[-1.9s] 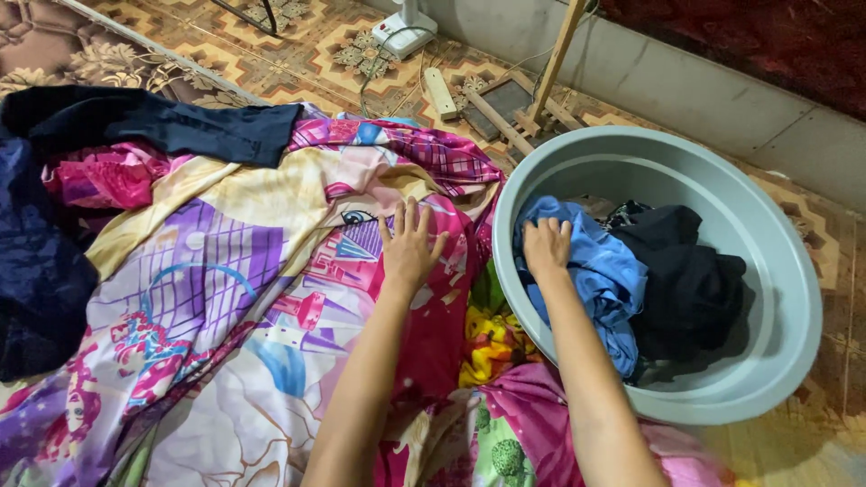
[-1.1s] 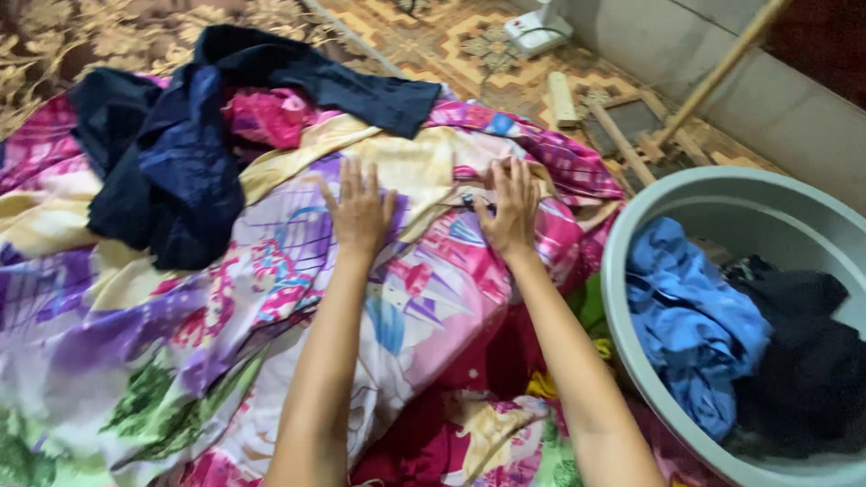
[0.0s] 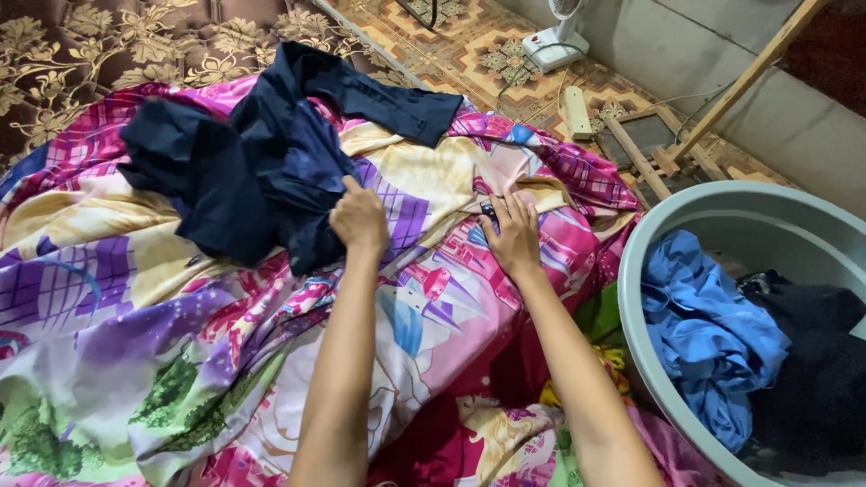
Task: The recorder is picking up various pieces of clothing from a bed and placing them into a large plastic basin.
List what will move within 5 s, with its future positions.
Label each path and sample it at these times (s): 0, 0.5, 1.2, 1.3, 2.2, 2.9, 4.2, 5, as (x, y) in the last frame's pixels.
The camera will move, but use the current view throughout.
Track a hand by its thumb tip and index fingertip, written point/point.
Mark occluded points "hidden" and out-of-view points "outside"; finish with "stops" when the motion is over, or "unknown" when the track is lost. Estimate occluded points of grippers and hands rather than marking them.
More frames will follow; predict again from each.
dark navy jacket: (271, 156) (334, 170) (396, 196) (399, 195) (407, 200) (562, 217) (593, 248) (615, 242)
left hand: (364, 187)/(351, 188) (482, 192)/(473, 190) (574, 202)/(554, 191) (563, 186)/(545, 177) (442, 189)/(432, 186) (645, 239)/(637, 236) (470, 213)/(457, 188) (547, 207)/(536, 168)
right hand: (481, 218)/(494, 193) (558, 209)/(564, 189) (610, 211)/(615, 192) (601, 207)/(606, 190) (490, 211)/(509, 208) (692, 251)/(713, 268) (531, 217)/(566, 203) (634, 216)/(653, 229)

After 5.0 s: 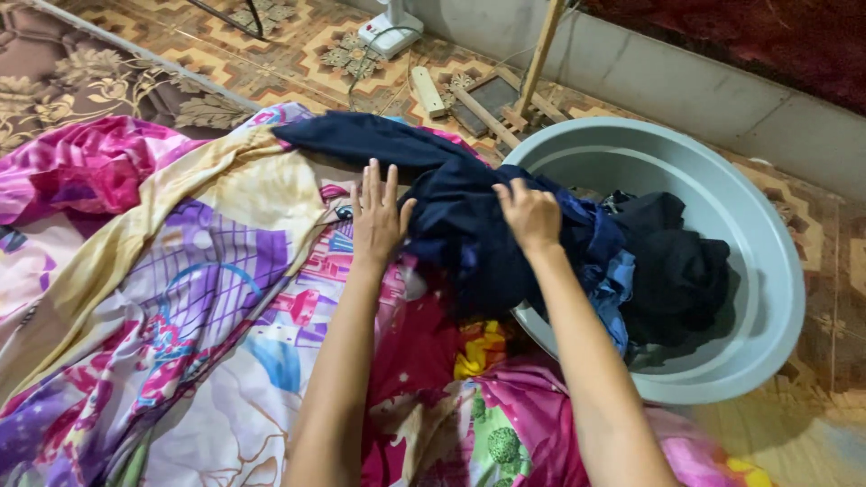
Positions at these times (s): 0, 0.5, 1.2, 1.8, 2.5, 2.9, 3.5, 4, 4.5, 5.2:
dark navy jacket: (487, 216) (552, 225) (569, 235) (593, 253) (601, 256) (611, 263) (607, 251) (619, 233) (612, 233) (614, 250)
left hand: (413, 200)/(391, 166) (422, 217)/(402, 183) (423, 221)/(405, 192) (422, 220)/(406, 192) (421, 225)/(403, 194) (563, 274)/(548, 240) (538, 244)/(559, 216) (545, 231)/(552, 205) (560, 234)/(547, 212) (517, 227)/(499, 192)
right hand: (495, 188)/(515, 195) (568, 209)/(592, 211) (563, 205)/(573, 196) (617, 218)/(622, 220) (524, 216)/(533, 194) (593, 212)/(624, 189) (604, 241)/(625, 211) (658, 198)/(662, 205) (632, 211)/(658, 197) (578, 217)/(593, 196)

